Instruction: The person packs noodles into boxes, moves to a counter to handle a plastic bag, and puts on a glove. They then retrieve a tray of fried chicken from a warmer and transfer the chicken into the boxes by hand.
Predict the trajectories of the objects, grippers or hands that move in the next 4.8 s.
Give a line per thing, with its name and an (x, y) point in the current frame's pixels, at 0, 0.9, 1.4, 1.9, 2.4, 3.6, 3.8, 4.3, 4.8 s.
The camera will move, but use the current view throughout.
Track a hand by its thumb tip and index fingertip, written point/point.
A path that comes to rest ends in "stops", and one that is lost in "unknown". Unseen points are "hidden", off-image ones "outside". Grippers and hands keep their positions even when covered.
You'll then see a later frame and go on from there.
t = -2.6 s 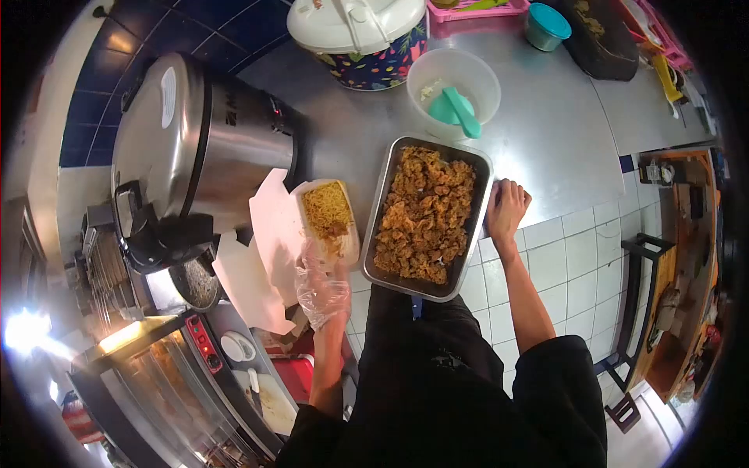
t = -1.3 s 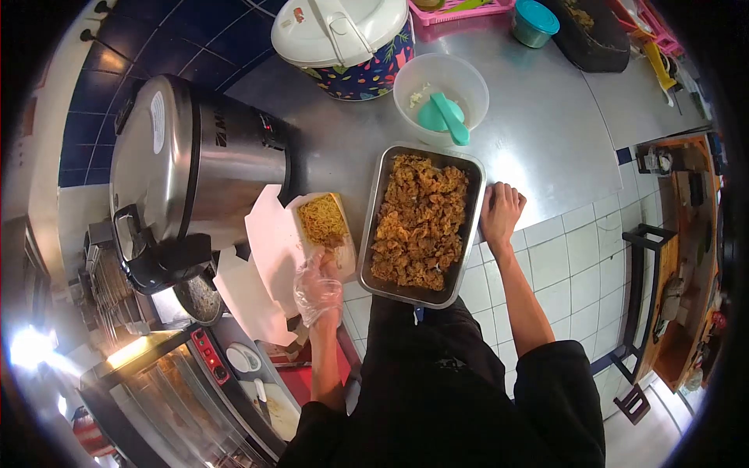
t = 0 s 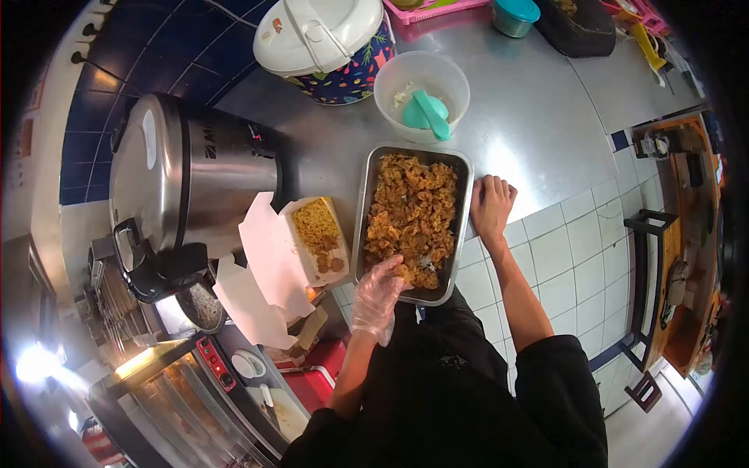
fried chicken piece: (400, 274) (336, 265) stops
fried chicken piece: hidden hidden hidden (379, 253) (379, 271) hidden hidden hidden hidden
left hand: (403, 277)/(399, 258) (364, 275)/(355, 259) (381, 246)/(380, 241) (378, 257)/(375, 239) (374, 271)/(374, 256) (385, 239)/(381, 222) (388, 230)/(383, 224) (386, 247)/(377, 241) (390, 254)/(386, 238)

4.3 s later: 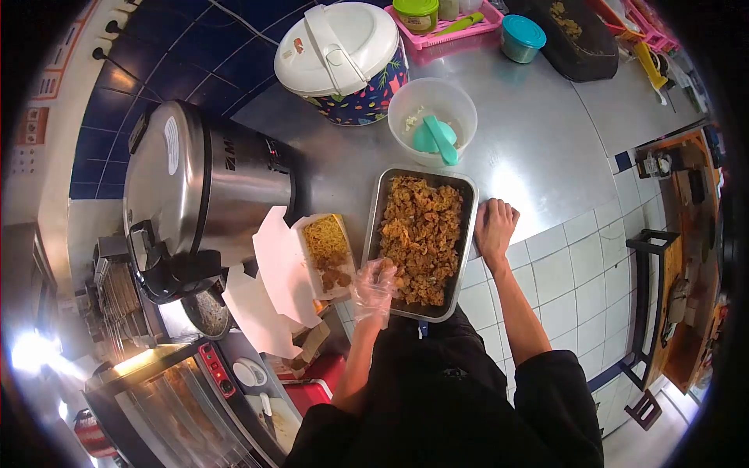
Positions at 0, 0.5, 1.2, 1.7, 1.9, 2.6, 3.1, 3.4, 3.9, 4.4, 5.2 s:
fried chicken piece: hidden hidden hidden hidden hidden hidden hidden hidden (415, 200) (400, 241) hidden
left hand: (394, 264)/(385, 258) (398, 270)/(394, 256) (411, 270)/(406, 256) (402, 272)/(407, 254) (420, 265)/(424, 253) (426, 203)/(421, 197) (414, 213)/(413, 198) (428, 198)/(424, 188) (418, 203)/(416, 188) (400, 243)/(401, 234) (396, 232)/(389, 224)

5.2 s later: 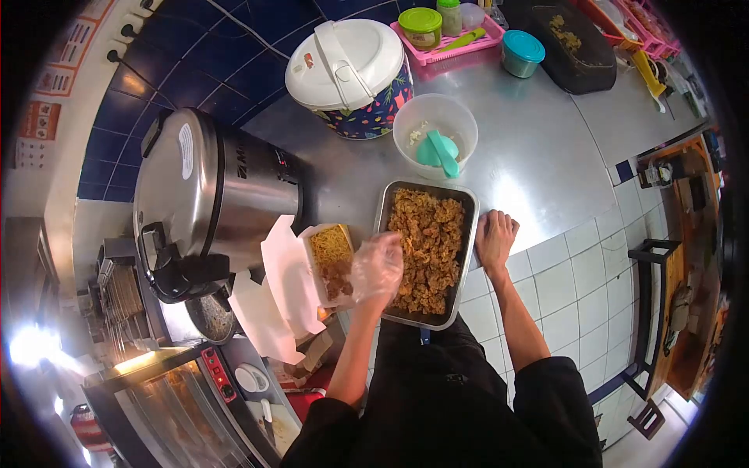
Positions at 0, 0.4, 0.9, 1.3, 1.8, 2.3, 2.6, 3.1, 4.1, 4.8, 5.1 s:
fried chicken piece: hidden hidden (405, 231) (406, 256) (404, 281) (393, 282) (336, 282) hidden hidden hidden hidden
fried chicken piece: hidden hidden hidden hidden hidden hidden hidden hidden (394, 373) (334, 285) hidden
left hand: (400, 241)/(393, 234) (414, 206)/(409, 199) (407, 238)/(404, 216) (410, 254)/(411, 246) (406, 277)/(409, 269) (394, 280)/(390, 270) (339, 282)/(330, 271) (412, 217)/(413, 213) (384, 389)/(392, 352) (333, 294)/(325, 283) (373, 309)/(374, 297)

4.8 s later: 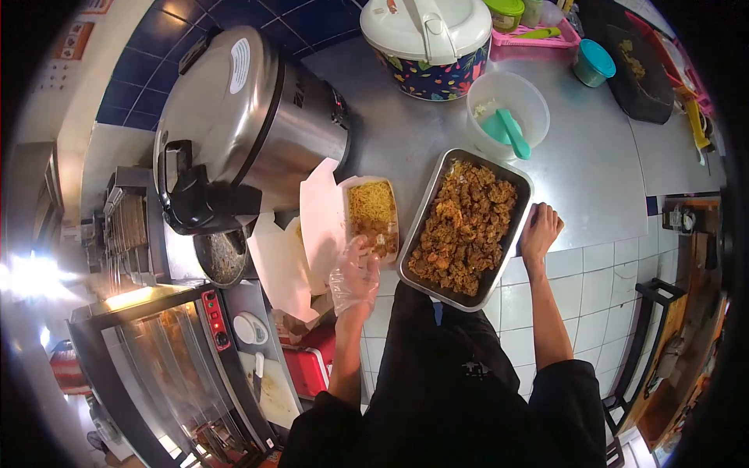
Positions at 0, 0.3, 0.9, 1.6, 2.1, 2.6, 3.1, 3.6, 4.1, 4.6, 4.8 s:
fried chicken piece: hidden hidden hidden (462, 271) (467, 277) (527, 456) (542, 381) (497, 390) (398, 290) (372, 241) hidden
left hand: (369, 253)/(362, 240) (414, 276)/(417, 264) (454, 279)/(455, 257) (470, 271)/(460, 253) (472, 278)/(467, 263) (499, 461)/(520, 460) (516, 358)/(535, 339) (466, 399)/(475, 371) (386, 286)/(377, 273) (403, 289)/(403, 279) (431, 315)/(431, 304)
right hand: (534, 204)/(537, 206) (536, 204)/(538, 209) (536, 206)/(539, 209) (538, 207)/(540, 209) (538, 207)/(540, 210) (534, 205)/(537, 208) (536, 205)/(538, 208) (535, 205)/(537, 208) (535, 205)/(538, 207) (538, 205)/(539, 209) (524, 232)/(518, 246)

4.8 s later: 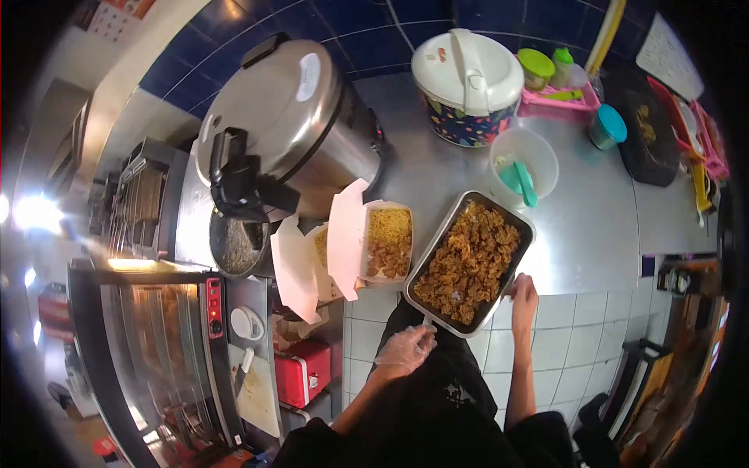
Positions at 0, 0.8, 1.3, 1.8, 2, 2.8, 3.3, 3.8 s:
metal tray of fried chicken: (469, 263) (419, 369) (308, 396) (295, 406) (299, 404) (334, 369) (456, 336) (367, 352)
fried chicken piece: hidden hidden (280, 432) (269, 445) (265, 443) (301, 407) (352, 258) hidden
left hand: (429, 335)/(430, 325) (308, 392)/(309, 386) (283, 434)/(275, 427) (275, 450)/(264, 436) (267, 449)/(262, 433) (302, 411)/(297, 398) (351, 257)/(348, 243) (311, 374)/(313, 370)
right hand: (523, 271)/(516, 283) (448, 405)/(448, 397) (323, 425)/(319, 418) (305, 430)/(300, 424) (311, 428)/(307, 421) (354, 399)/(350, 393) (483, 376)/(486, 366) (404, 394)/(410, 392)

